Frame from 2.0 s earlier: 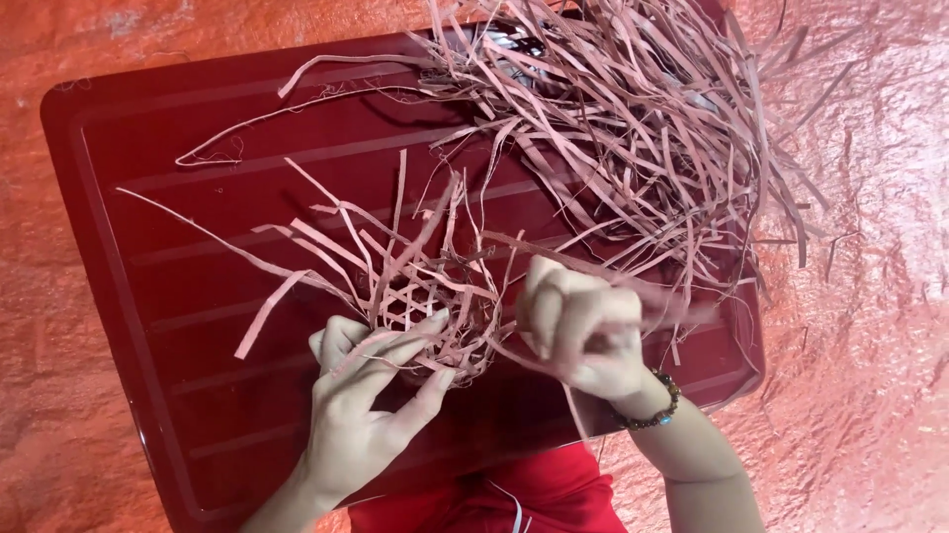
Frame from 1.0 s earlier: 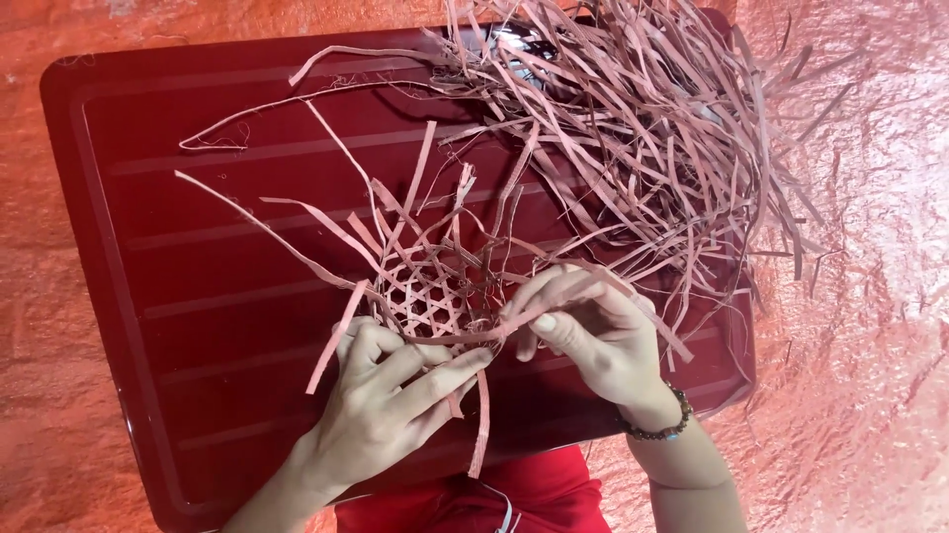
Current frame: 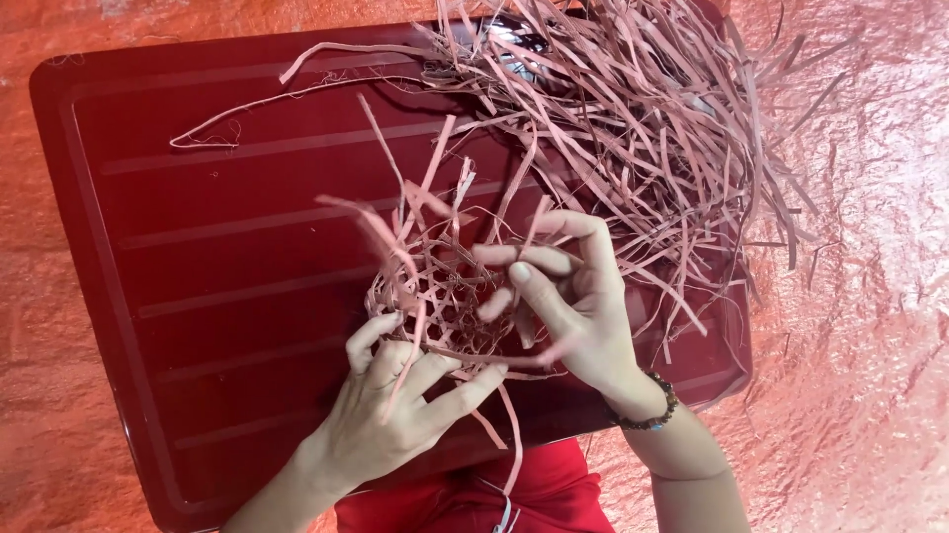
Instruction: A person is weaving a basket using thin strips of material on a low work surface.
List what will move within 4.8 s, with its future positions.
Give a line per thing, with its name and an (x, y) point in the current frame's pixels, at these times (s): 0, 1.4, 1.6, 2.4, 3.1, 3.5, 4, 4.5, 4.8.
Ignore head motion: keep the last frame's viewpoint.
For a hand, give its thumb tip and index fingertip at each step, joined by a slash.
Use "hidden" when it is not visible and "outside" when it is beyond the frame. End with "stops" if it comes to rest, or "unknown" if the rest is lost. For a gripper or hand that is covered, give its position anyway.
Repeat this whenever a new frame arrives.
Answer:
partly woven pink basket: (442, 311) (441, 320) (443, 320) (447, 315) (442, 312) (441, 308) (422, 293) (425, 294) (432, 296)
left hand: (474, 379)/(496, 371) (458, 372)/(453, 342) (457, 369)/(459, 336) (457, 366)/(464, 339) (451, 358)/(442, 316) (436, 352)/(434, 300) (444, 340)/(445, 317) (451, 343)/(448, 316) (452, 347)/(447, 316)
right hand: (520, 273)/(537, 243) (501, 317)/(476, 340) (513, 314)/(481, 337) (488, 318)/(468, 335) (460, 370)/(464, 337) (469, 348)/(482, 318) (467, 334)/(493, 308) (474, 339)/(479, 311) (493, 346)/(485, 288)

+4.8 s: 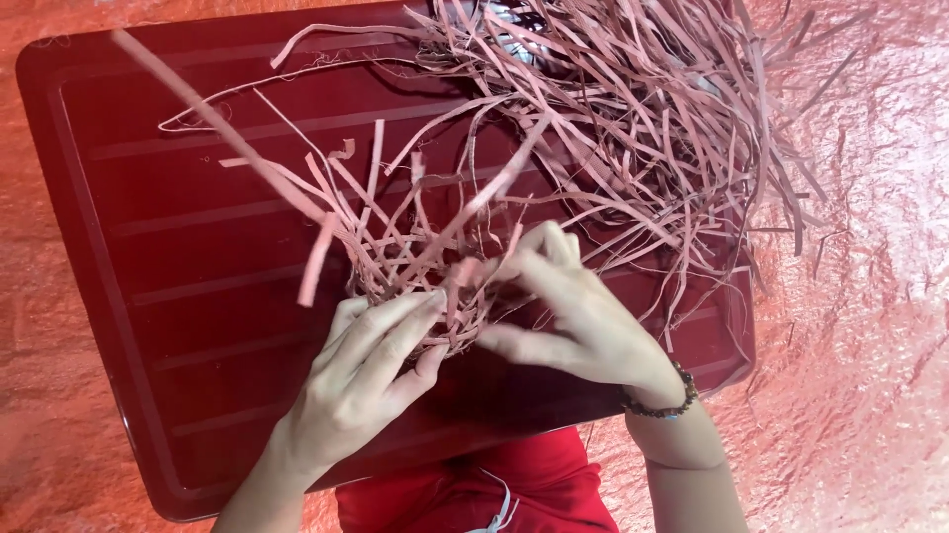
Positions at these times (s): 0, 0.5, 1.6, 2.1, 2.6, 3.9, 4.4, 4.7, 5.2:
partly woven pink basket: (421, 287) (429, 297) (417, 266) (416, 270) (414, 272) (415, 260) (417, 256) (424, 251) (446, 241)
left hand: (443, 339)/(436, 308) (446, 353)/(436, 315) (421, 324)/(431, 320) (430, 332)/(441, 322) (438, 339)/(441, 329) (449, 327)/(432, 323) (429, 327)/(418, 330) (415, 338)/(402, 342) (379, 325)/(374, 331)
right hand: (484, 338)/(476, 278) (498, 287)/(495, 288) (499, 261)/(487, 278) (457, 327)/(461, 313) (459, 329)/(445, 317) (461, 332)/(448, 300) (456, 323)/(458, 294) (465, 305)/(473, 275) (496, 285)/(507, 267)

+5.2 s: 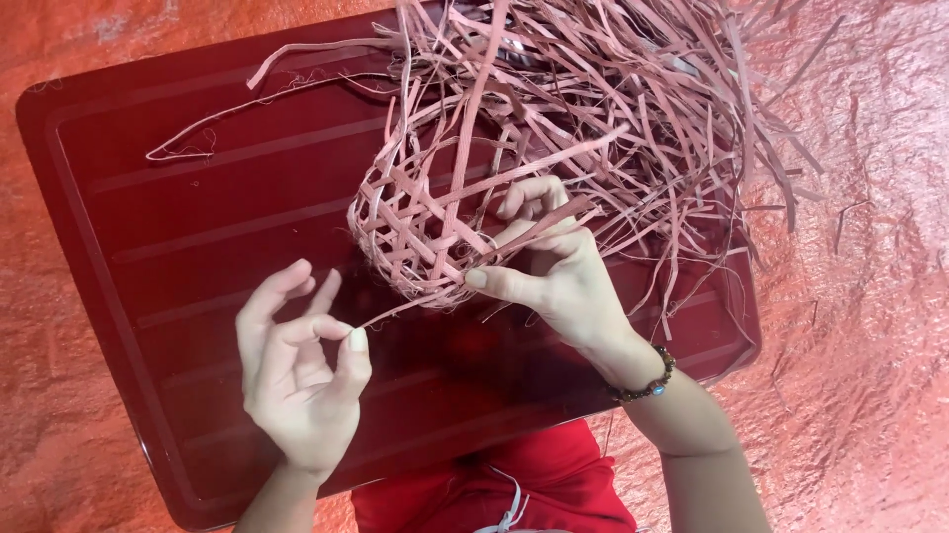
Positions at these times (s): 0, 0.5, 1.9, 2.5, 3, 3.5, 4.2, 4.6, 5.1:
partly woven pink basket: (417, 240) (413, 269) (427, 307) (424, 307) (427, 316) (408, 313) (387, 303) (401, 292) (397, 289)
left hand: (358, 327)/(352, 332) (442, 346)/(418, 302) (445, 356)/(439, 339) (435, 343)/(435, 333) (450, 358)/(440, 331) (378, 313)/(390, 310) (341, 292)/(356, 278) (348, 360)/(206, 338) (421, 331)/(414, 311)
right hand: (470, 279)/(480, 261) (449, 326)/(450, 313) (460, 342)/(449, 333) (468, 311)/(465, 276) (455, 345)/(459, 332) (445, 347)/(437, 341) (429, 321)/(410, 310) (456, 312)/(445, 296) (450, 330)/(426, 322)

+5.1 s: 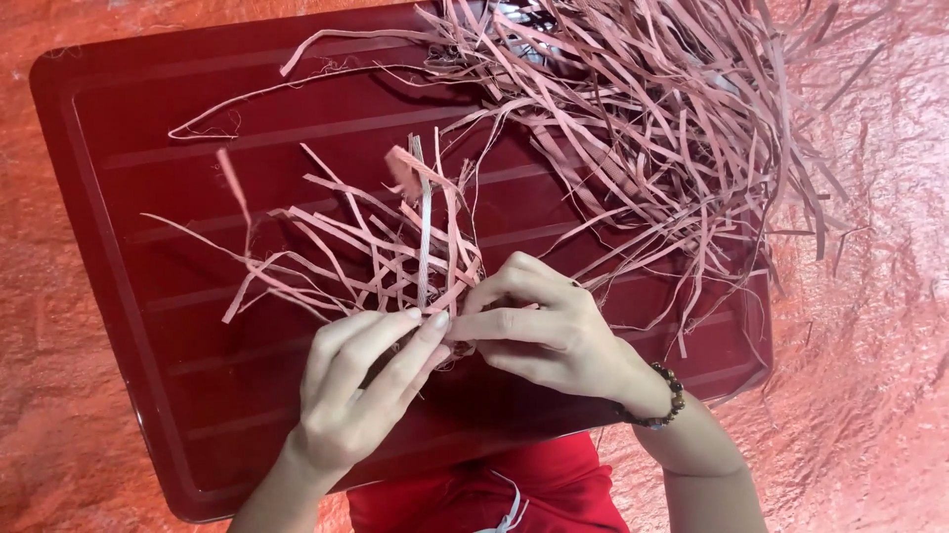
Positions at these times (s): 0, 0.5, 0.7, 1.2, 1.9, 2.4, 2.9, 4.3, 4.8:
partly woven pink basket: (423, 296) (408, 307) (406, 305) (404, 305) (400, 306) (401, 291) (405, 283) (418, 287) (431, 271)
left hand: (443, 340)/(439, 319) (441, 352)/(426, 331) (440, 353)/(422, 336) (436, 374)/(414, 349) (426, 378)/(407, 353) (416, 326)/(390, 326) (417, 315)/(391, 322) (441, 331)/(398, 340) (429, 338)/(401, 340)
right hand: (475, 341)/(451, 332) (470, 347)/(454, 332) (460, 349)/(447, 336) (456, 354)/(449, 334) (458, 349)/(451, 330) (447, 330)/(447, 314) (451, 324)/(447, 309) (462, 315)/(449, 316) (467, 323)/(448, 319)

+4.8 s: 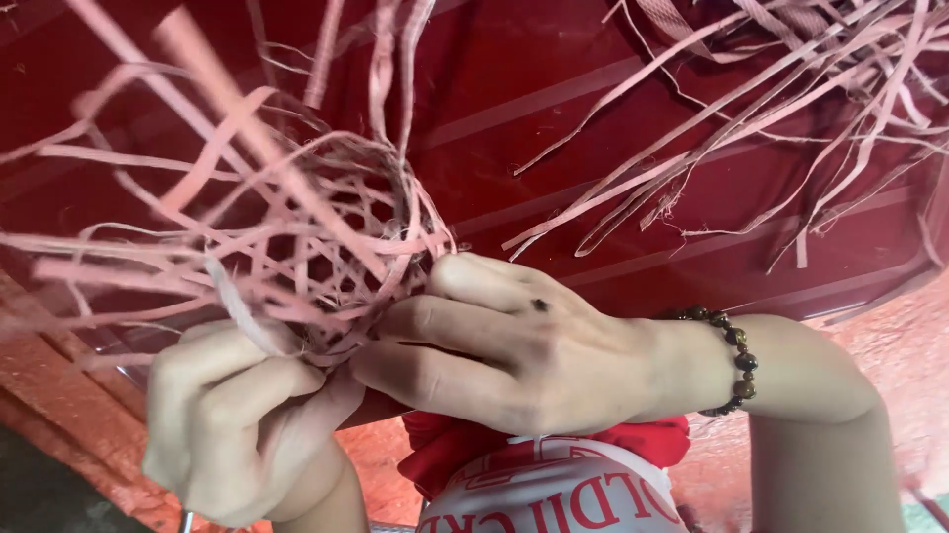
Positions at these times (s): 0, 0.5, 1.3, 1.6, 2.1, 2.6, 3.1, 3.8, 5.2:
partly woven pink basket: (338, 249) (349, 230) (351, 227) (345, 232) (345, 281) (347, 269) (353, 253) (320, 296) (356, 297)
left hand: (370, 337)/(317, 358) (361, 335)/(320, 352) (347, 335)/(329, 351) (361, 322)/(341, 338) (460, 366)/(296, 362) (380, 331)/(364, 339) (417, 357)/(326, 300) (362, 362)/(309, 324) (403, 383)/(413, 417)
right hand: (387, 362)/(359, 351) (396, 330)/(371, 324) (398, 327)/(362, 323) (415, 334)/(355, 329) (433, 333)/(394, 313) (436, 324)/(402, 312) (440, 314)/(411, 300) (415, 385)/(395, 361) (450, 364)/(434, 363)

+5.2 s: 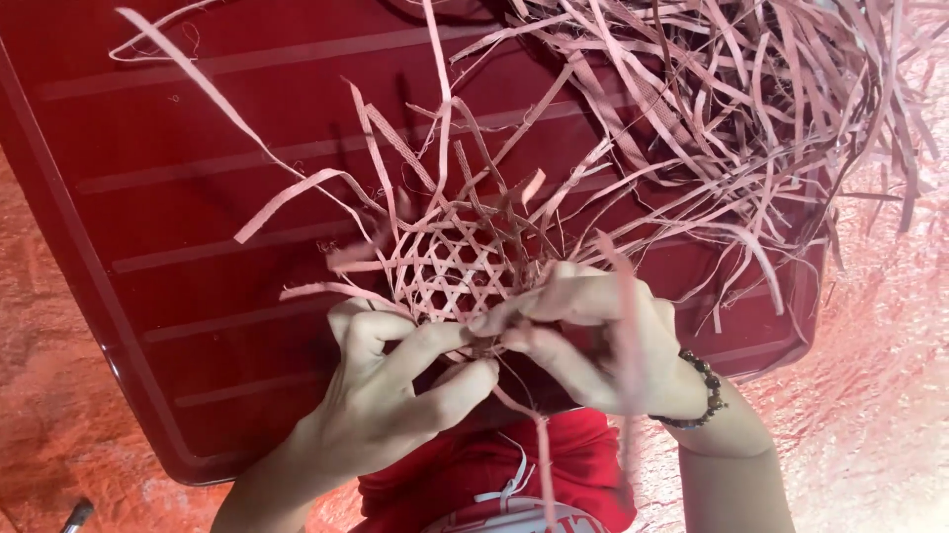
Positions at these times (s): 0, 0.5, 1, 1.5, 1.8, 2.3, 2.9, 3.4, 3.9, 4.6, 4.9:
partly woven pink basket: (463, 278) (461, 264) (458, 262) (456, 261) (456, 260) (457, 252) (429, 247) (413, 245) (407, 244) (410, 246) (418, 249)
left hand: (474, 354)/(487, 374) (458, 352)/(491, 360) (463, 340)/(489, 346) (441, 321)/(483, 340) (453, 324)/(489, 339) (442, 317)/(491, 315) (440, 315)/(478, 309) (419, 308)/(459, 297) (420, 311)/(451, 295) (447, 325)/(443, 299) (456, 316)/(455, 291)
right hand: (523, 331)/(532, 312) (499, 329)/(480, 289) (533, 292)/(501, 287) (530, 307)/(501, 299) (524, 296)/(501, 296) (502, 317)/(493, 306) (465, 327)/(482, 296) (463, 331)/(459, 283) (478, 306)/(465, 298) (493, 298)/(465, 298) (499, 296)/(470, 299)

